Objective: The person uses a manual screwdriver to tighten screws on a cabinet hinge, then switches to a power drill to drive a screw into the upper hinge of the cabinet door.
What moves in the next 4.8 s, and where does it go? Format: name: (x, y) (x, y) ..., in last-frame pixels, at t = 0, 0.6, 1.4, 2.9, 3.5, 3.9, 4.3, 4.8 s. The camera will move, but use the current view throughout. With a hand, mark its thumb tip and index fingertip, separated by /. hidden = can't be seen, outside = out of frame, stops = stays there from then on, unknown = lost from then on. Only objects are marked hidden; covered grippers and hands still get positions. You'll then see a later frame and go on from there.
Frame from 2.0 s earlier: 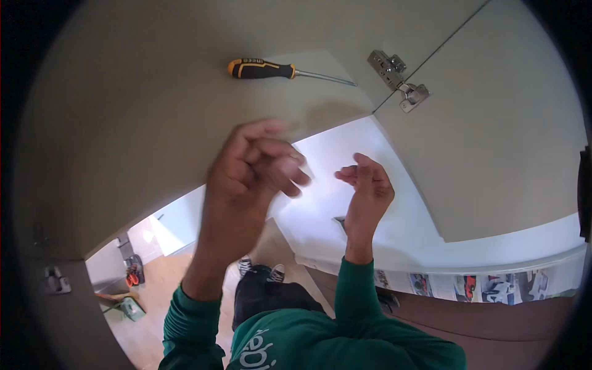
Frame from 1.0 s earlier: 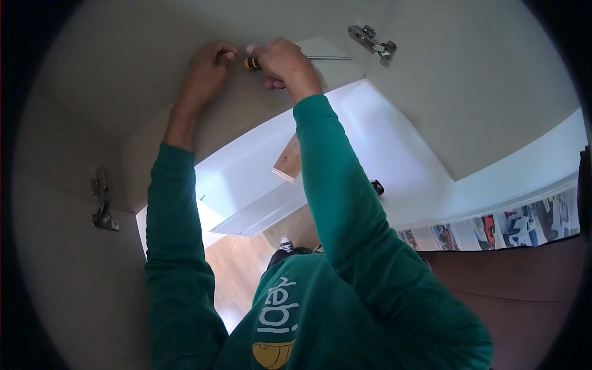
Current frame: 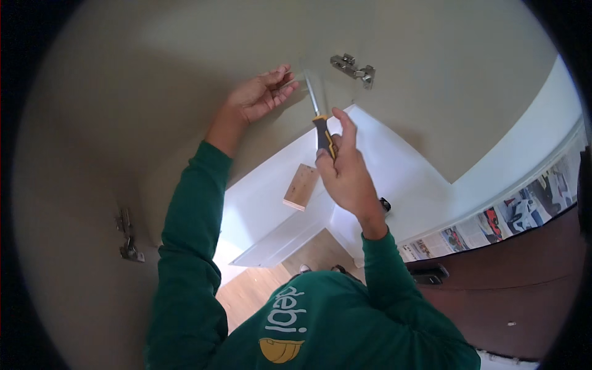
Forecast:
black and yellow screwdriver: (322, 127) (325, 141) (304, 130) (298, 95) (289, 94) (291, 91) (290, 90) (289, 86)
small metal screw: (290, 82) (305, 73) (321, 69) hidden hidden hidden hidden hidden
left hand: (280, 69)/(289, 72) (298, 75)/(307, 78) (315, 64)/(320, 71) (325, 61)/(313, 58) (275, 92)/(273, 112) (280, 96)/(277, 114) (285, 107)/(278, 102) (281, 96)/(278, 98)
right hand: (323, 153)/(336, 117) (324, 156)/(329, 139) (293, 141)/(287, 144) (278, 99)/(269, 96) (279, 99)/(268, 100) (305, 88)/(296, 98) (312, 74)/(301, 91) (321, 71)/(307, 79)

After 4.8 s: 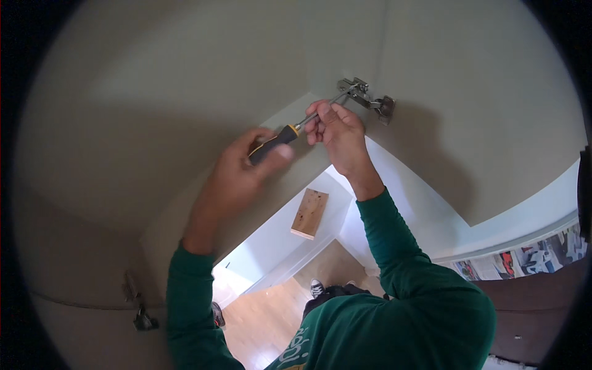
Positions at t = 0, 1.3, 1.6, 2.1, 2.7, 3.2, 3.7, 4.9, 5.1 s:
black and yellow screwdriver: (288, 135) (287, 135) (287, 144) (289, 136) (291, 134) (289, 135) (290, 132) (289, 126) (303, 133)
left hand: (280, 145)/(276, 142) (257, 130)/(274, 150) (285, 152)/(275, 140) (276, 138)/(277, 144) (275, 141)/(277, 153) (285, 151)/(278, 154) (291, 149)/(278, 144) (255, 119)/(282, 147) (271, 127)/(299, 153)
right hand: (326, 101)/(309, 111) (326, 102)/(307, 115) (326, 108)/(308, 117) (330, 103)/(314, 108) (334, 102)/(319, 105) (337, 98)/(322, 100) (342, 96)/(328, 99) (323, 100)/(304, 112) (326, 103)/(309, 117)

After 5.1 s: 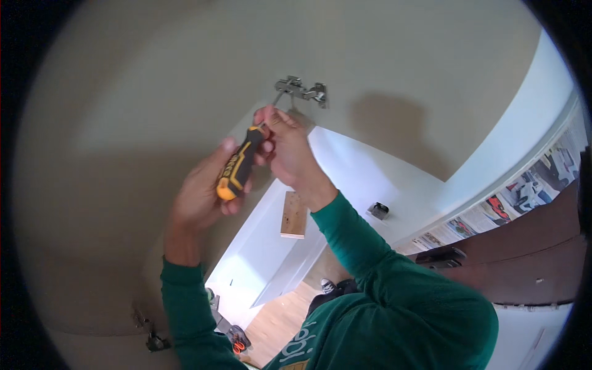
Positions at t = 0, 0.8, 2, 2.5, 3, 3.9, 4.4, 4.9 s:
black and yellow screwdriver: (253, 138) (242, 137) (244, 138) (238, 137) (241, 133) (229, 136) (237, 143) (236, 142)
left hand: (222, 139)/(255, 156) (245, 153)/(233, 158) (237, 138)/(247, 156) (231, 135)/(235, 149) (247, 143)/(230, 145) (239, 145)/(224, 138) (244, 152)/(235, 158) (235, 146)/(230, 154)
right hand: (268, 105)/(257, 122) (266, 105)/(257, 116) (272, 100)/(261, 109) (272, 96)/(261, 104) (275, 93)/(265, 101) (272, 93)/(264, 99) (276, 93)/(266, 100) (262, 100)/(251, 114)

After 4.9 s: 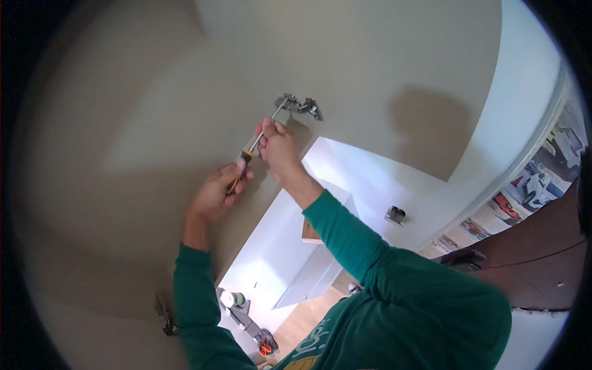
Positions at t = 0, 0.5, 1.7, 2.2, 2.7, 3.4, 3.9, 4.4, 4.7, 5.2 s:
black and yellow screwdriver: (245, 157) (243, 154) (244, 154) (245, 150) (245, 152) (241, 149) (249, 147) (255, 147) (250, 153) (260, 144)
left hand: (243, 161)/(242, 168) (239, 158)/(244, 168) (229, 147)/(243, 170) (249, 160)/(238, 160) (250, 168)/(231, 159) (242, 160)/(236, 160) (252, 158)/(239, 152) (263, 160)/(243, 153) (245, 147)/(253, 161) (265, 156)/(249, 156)
right hand: (265, 118)/(257, 132) (268, 116)/(262, 125) (279, 103)/(271, 110) (261, 122)/(252, 139) (262, 120)/(255, 133) (263, 116)/(256, 127) (272, 111)/(264, 121) (278, 107)/(270, 117) (280, 103)/(272, 114) (285, 101)/(277, 111)

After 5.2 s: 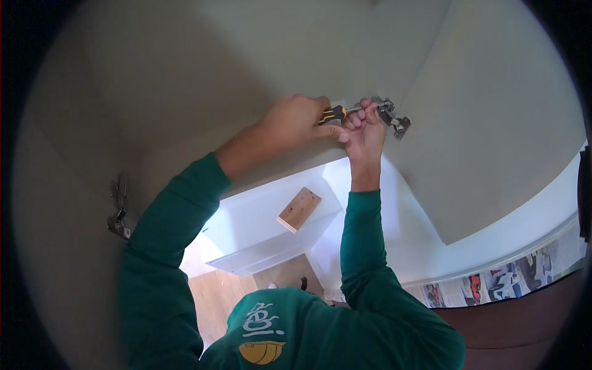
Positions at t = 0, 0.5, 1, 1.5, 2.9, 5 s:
left hand: (344, 127)/(320, 115) (342, 128)/(325, 106) (336, 128)/(311, 117) (338, 119)/(316, 127) (331, 126)/(312, 110) unknown
right hand: (377, 102)/(365, 103) (380, 100)/(369, 101) (376, 100)/(366, 102) (376, 100)/(366, 103) (375, 100)/(367, 101) (268, 133)/(263, 150)

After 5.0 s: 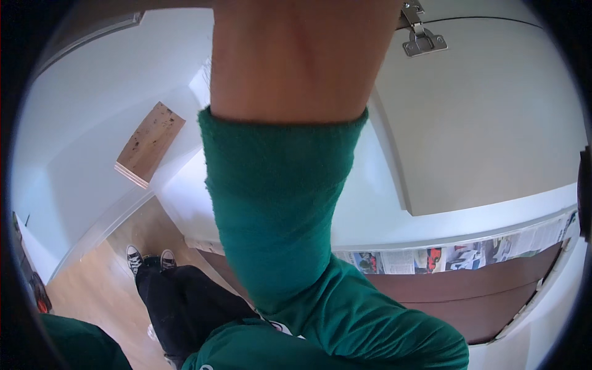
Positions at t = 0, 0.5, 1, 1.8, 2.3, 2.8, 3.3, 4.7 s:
black and yellow screwdriver: hidden hidden hidden hidden (441, 160) (299, 279) (295, 291) hidden

